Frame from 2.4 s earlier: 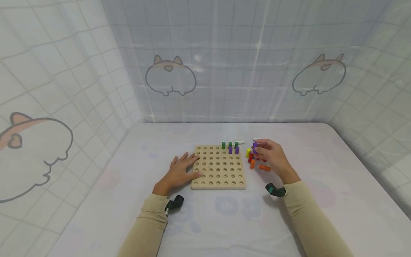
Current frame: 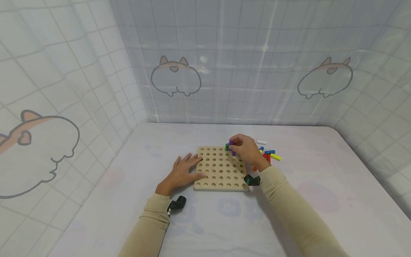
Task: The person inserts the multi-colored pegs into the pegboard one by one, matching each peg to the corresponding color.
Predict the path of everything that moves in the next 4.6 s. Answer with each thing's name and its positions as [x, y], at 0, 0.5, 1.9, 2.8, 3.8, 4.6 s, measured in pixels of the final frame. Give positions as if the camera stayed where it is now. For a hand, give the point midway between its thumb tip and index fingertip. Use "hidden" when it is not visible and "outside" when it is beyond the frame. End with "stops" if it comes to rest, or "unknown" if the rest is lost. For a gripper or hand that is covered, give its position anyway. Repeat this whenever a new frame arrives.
right hand: [224, 145] [222, 148] [221, 150] [220, 151] [241, 146] [261, 155]

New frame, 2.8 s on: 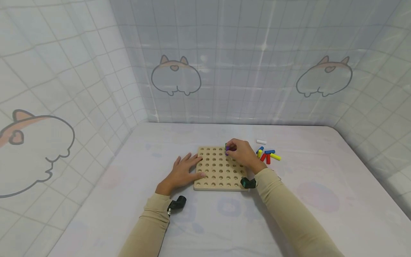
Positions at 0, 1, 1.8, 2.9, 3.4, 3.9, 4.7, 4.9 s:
right hand: [221, 150] [242, 144] [261, 152] [267, 163] [264, 166] [263, 167] [264, 164] [265, 162]

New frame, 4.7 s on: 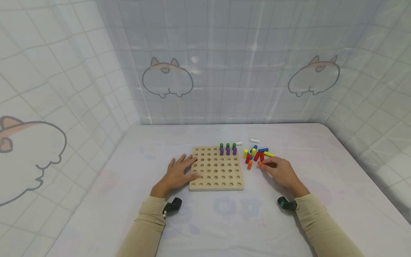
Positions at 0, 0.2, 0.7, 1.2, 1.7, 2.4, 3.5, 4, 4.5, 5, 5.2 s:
orange peg: [261, 165] [262, 162] [263, 157] [258, 153] [251, 150] [243, 148] [237, 153] [236, 154] stops
right hand: [257, 166] [258, 164] [258, 158] [253, 151] [245, 146] [238, 148] [232, 154] stops

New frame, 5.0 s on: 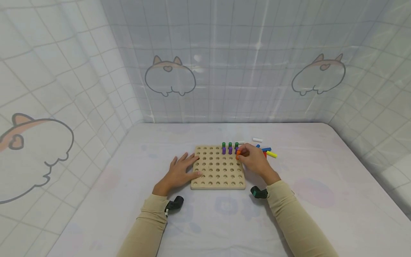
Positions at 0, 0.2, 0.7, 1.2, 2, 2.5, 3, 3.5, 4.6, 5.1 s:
right hand: [233, 155] [233, 155] [241, 152] [249, 155] [251, 162] [248, 165] [247, 166] [247, 165] [248, 160] [246, 156]

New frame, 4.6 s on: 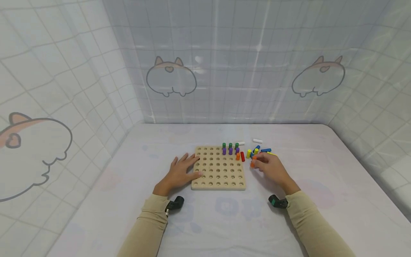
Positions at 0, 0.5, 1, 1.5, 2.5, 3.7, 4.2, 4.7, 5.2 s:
orange peg: [253, 163] [252, 157] [244, 153] [242, 149] [236, 150] [231, 155] stops
right hand: [248, 161] [246, 157] [239, 150] [237, 147] [231, 147] [226, 154] [225, 155] [230, 150] [238, 150]

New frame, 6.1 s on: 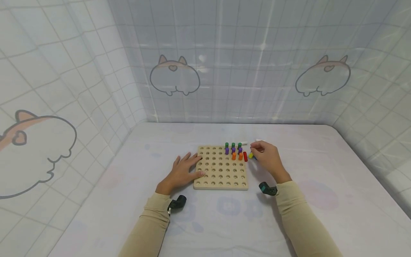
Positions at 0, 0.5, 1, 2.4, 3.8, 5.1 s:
right hand: [246, 149] [243, 153] [241, 157] [243, 161] stops

